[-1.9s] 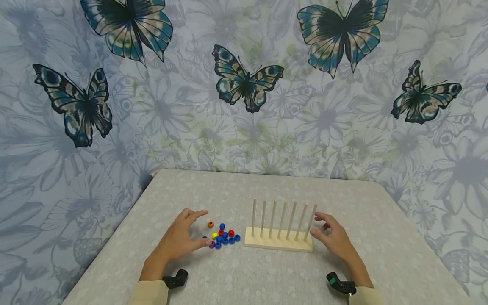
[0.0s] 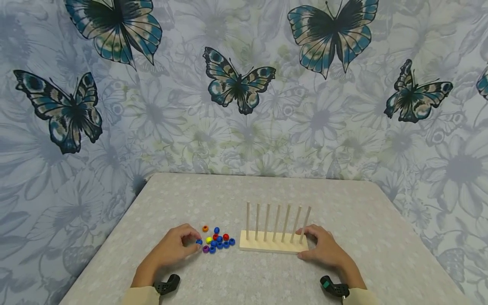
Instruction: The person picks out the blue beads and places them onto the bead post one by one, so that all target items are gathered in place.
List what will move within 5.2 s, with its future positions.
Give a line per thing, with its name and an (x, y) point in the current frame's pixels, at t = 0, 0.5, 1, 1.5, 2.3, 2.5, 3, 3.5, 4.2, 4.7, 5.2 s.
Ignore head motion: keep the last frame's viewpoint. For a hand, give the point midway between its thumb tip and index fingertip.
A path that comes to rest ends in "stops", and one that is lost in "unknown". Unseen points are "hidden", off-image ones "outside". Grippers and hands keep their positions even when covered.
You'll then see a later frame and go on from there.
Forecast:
blue bead: (199, 243) (208, 219) (223, 199) (235, 192) (246, 196) (246, 198) (248, 200) (248, 202) (248, 236) stops
left hand: (195, 243) (204, 221) (219, 200) (230, 194) (241, 198) (242, 199) (244, 201) (243, 204) (243, 204) (240, 203) (230, 205)

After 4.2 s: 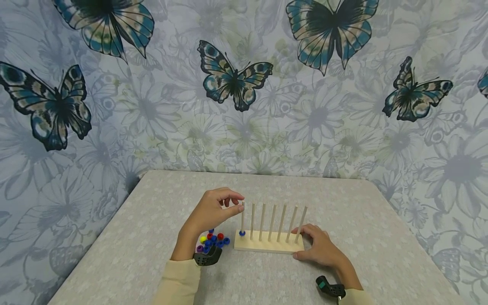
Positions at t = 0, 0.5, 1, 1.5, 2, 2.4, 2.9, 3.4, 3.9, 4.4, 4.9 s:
left hand: (238, 204) (235, 203) (225, 205) (219, 215) (222, 228) (220, 237) (221, 242) stops

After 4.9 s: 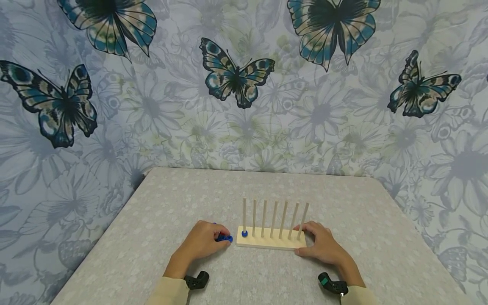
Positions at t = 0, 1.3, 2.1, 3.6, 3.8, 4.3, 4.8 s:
blue bead: (230, 239) (226, 225) (225, 200) (241, 194) (243, 195) (244, 197) (244, 199)
left hand: (224, 240) (219, 227) (219, 204) (236, 197) (237, 197) (238, 199) (239, 201)

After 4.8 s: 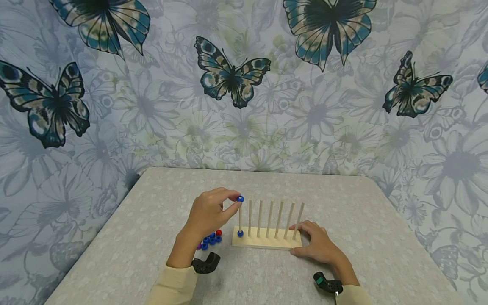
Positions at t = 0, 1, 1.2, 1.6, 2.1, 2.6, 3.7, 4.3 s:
blue bead: (240, 199) (240, 231) stops
left hand: (234, 202) (234, 202) (234, 201) (229, 200) (222, 209) (216, 217) (211, 234) (212, 240)

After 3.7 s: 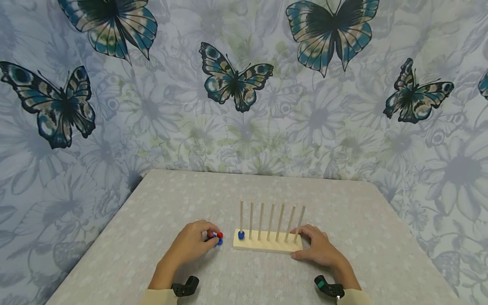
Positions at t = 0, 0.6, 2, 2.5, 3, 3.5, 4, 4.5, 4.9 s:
blue bead: (220, 241) (219, 242) (220, 243) (220, 241) (216, 232) (216, 214) (223, 198) (232, 194) (236, 195)
left hand: (213, 237) (213, 242) (214, 244) (214, 242) (211, 234) (210, 217) (216, 203) (225, 198) (230, 198)

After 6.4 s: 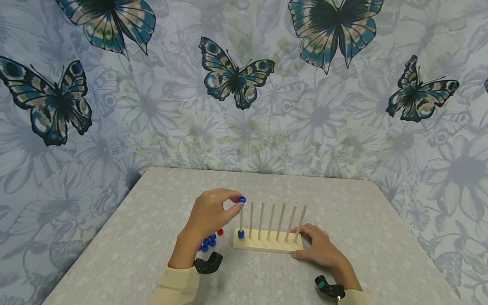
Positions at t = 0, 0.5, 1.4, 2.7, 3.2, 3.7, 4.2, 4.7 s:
blue bead: (242, 200) (243, 201) (241, 229) stops
left hand: (236, 202) (235, 204) (232, 198) (202, 223) (204, 231) (206, 234) stops

